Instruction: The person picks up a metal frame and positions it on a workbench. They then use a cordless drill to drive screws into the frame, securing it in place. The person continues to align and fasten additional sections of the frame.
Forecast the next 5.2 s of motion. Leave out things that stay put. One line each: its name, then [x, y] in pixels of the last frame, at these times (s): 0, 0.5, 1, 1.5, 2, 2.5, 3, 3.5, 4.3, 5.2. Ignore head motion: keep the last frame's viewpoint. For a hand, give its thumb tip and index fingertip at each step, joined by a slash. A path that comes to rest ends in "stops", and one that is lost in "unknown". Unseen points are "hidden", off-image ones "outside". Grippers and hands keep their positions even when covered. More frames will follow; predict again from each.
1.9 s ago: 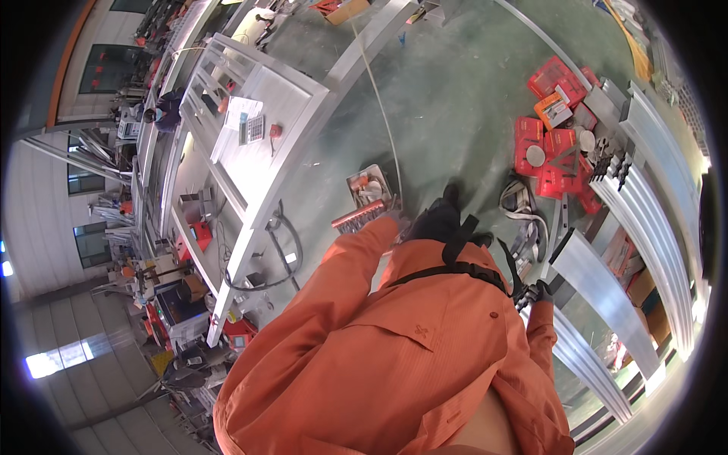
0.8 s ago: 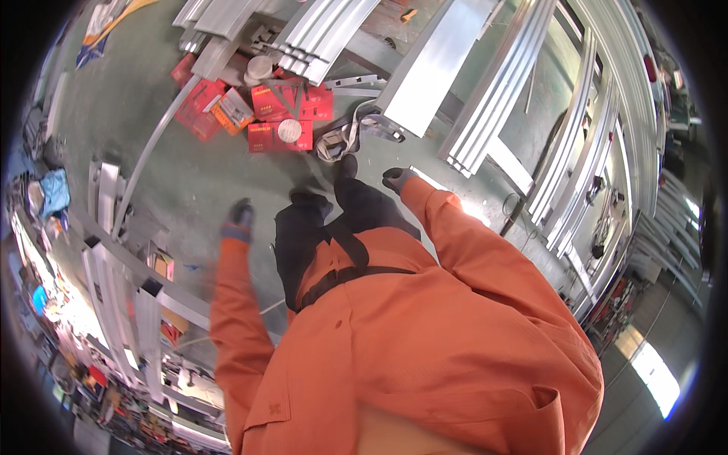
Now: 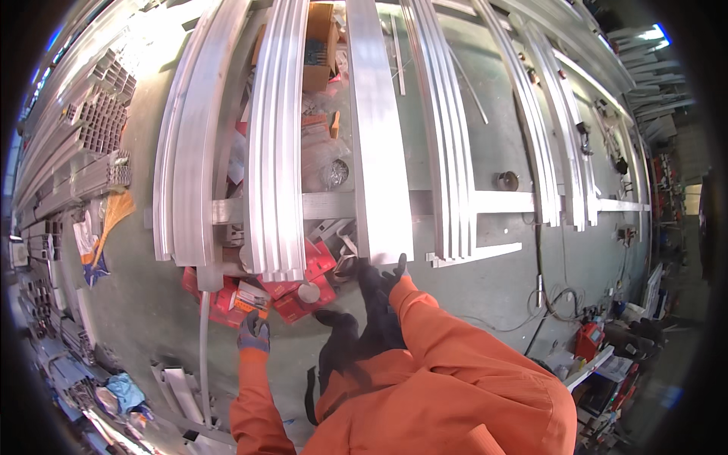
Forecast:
round tin of rivets: [334, 173] [334, 173] [334, 173] [334, 173] [334, 173] [334, 173] [340, 190] [335, 182] [365, 173] [358, 344]
wide flat aluminium beam: [379, 131] [385, 174] [383, 181] [397, 170] [387, 118] stops
left hand: [263, 323]/[253, 310] [261, 166]/[245, 151] [278, 155]/[251, 134] [278, 158]/[251, 136] [272, 161]/[246, 141] [272, 167]/[252, 145] [257, 176]/[239, 156] [263, 174]/[249, 151] [281, 149]/[258, 135] [373, 400]/[355, 395]
right hand: [384, 259]/[380, 261] [391, 253]/[386, 255] [384, 263]/[380, 264] [395, 256]/[390, 258] [332, 231]/[327, 226] [337, 190]/[340, 195] [350, 193]/[352, 193] [345, 193]/[346, 197] [384, 187]/[384, 194] [369, 346]/[374, 342]

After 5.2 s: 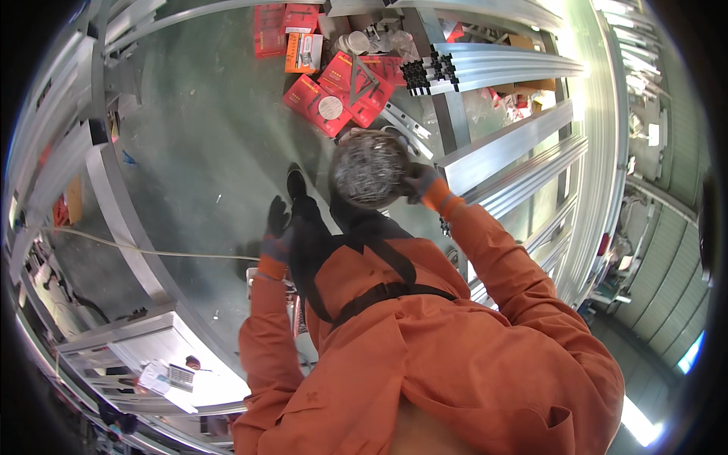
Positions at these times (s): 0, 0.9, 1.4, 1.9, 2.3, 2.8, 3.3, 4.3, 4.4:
round tin of rivets: [370, 168] [384, 268] [361, 337] [338, 361] [353, 319] [347, 229] [300, 104] [335, 119] [334, 120]
left hand: [291, 224]/[275, 199] [361, 275]/[347, 267] [356, 315]/[346, 305] [344, 332]/[331, 329] [353, 301]/[342, 294] [332, 254]/[319, 246] [278, 154]/[275, 148] [322, 143]/[309, 134] [321, 144]/[309, 137]
right hand: [401, 177]/[398, 181] [366, 272]/[333, 258] [354, 309]/[332, 300] [328, 338]/[315, 334] [349, 297]/[334, 284] [378, 199]/[365, 180] [387, 114]/[387, 100] [326, 52]/[332, 47] [326, 52]/[331, 48]

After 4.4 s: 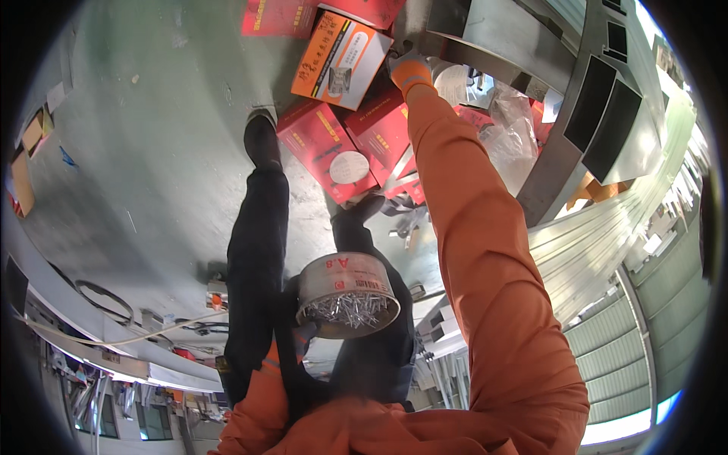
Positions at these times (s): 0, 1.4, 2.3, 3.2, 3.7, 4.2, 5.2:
round tin of rivets: [348, 295] [236, 289] [426, 344] [351, 390] [326, 387] [320, 393] [356, 388]
black-framed glasses: [399, 49] [629, 154] [624, 160] [624, 160] [624, 160] hidden hidden
left hand: [319, 324]/[304, 289] [230, 328]/[233, 312] [379, 351]/[376, 340] [283, 338]/[275, 326] [393, 371]/[398, 363] [389, 332]/[394, 317] [403, 329]/[400, 323]
right hand: [386, 55]/[397, 48] [562, 127]/[566, 128] [421, 368]/[426, 354] [345, 391]/[348, 385] [321, 388]/[326, 383] [323, 389]/[327, 386] [354, 390]/[355, 385]

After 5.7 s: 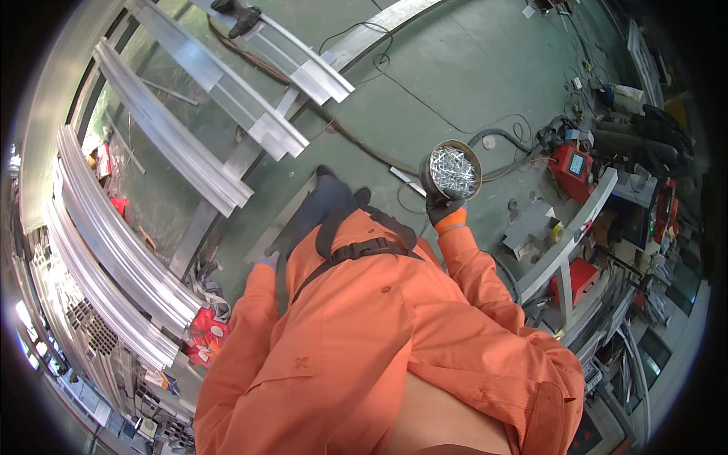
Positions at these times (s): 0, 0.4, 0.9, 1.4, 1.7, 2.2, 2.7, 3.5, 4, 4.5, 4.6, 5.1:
round tin of rivets: [452, 172] [509, 165] [520, 99] outside [536, 3] [538, 40] outside outside outside outside outside outside
left hand: [274, 249]/[266, 255] [297, 169]/[291, 172] [335, 72]/[330, 74] [353, 51]/[338, 64] [388, 44]/[376, 51] outside/[352, 4] [338, 30]/[333, 41] [369, 85]/[375, 84] outside outside outside outside
right hand: [445, 190]/[439, 179] [504, 176]/[497, 163] [517, 106]/[509, 97] [528, 13]/[523, 11] [537, 14]/[527, 11] [537, 44]/[527, 41] outside outside outside outside outside/[189, 2] [213, 7]/[203, 19]

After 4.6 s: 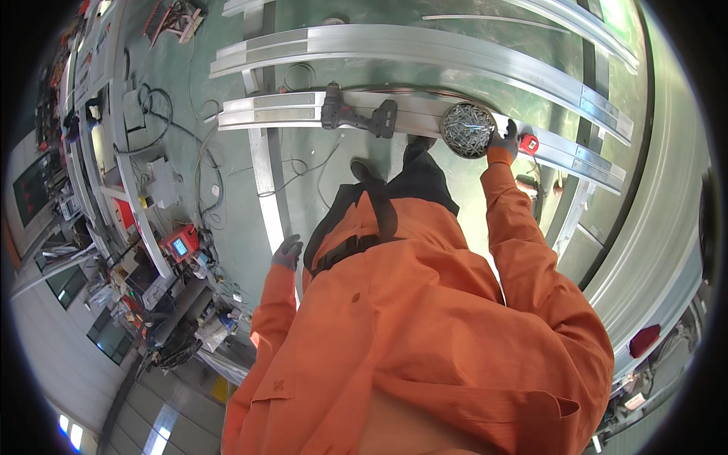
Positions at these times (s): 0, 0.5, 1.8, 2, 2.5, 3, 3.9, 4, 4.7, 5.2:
cordless drill: [357, 115] [357, 115] [333, 122] [340, 126] [338, 120] [327, 115] stops
left hand: [295, 246]/[296, 237] [281, 224]/[281, 217] [315, 104]/[321, 88] [316, 104]/[322, 89] [315, 104]/[321, 91] [316, 106]/[321, 94] stops
right hand: [489, 128]/[504, 118] [380, 103]/[380, 83] [331, 133]/[341, 120] [335, 135]/[342, 128] [336, 133]/[342, 124] [327, 126]/[339, 122] [324, 123]/[337, 119] [325, 124]/[337, 120] [328, 125]/[339, 120] [330, 124]/[340, 118]

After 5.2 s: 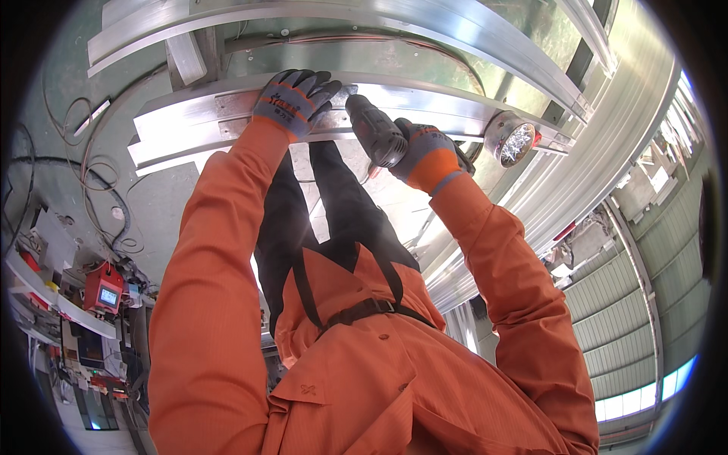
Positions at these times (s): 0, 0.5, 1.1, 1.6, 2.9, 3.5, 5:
cordless drill: [380, 133] [379, 133] [433, 142] [428, 125] [422, 129] [422, 129] [371, 160]
single silver rivet: hidden hidden hidden hidden [413, 114] [335, 107] hidden
right hand: [393, 155]/[399, 140] [392, 154]/[398, 137] [433, 170]/[439, 130] [445, 133]/[449, 107] [432, 128]/[433, 121] [350, 110]/[354, 93] [367, 178]/[369, 152]

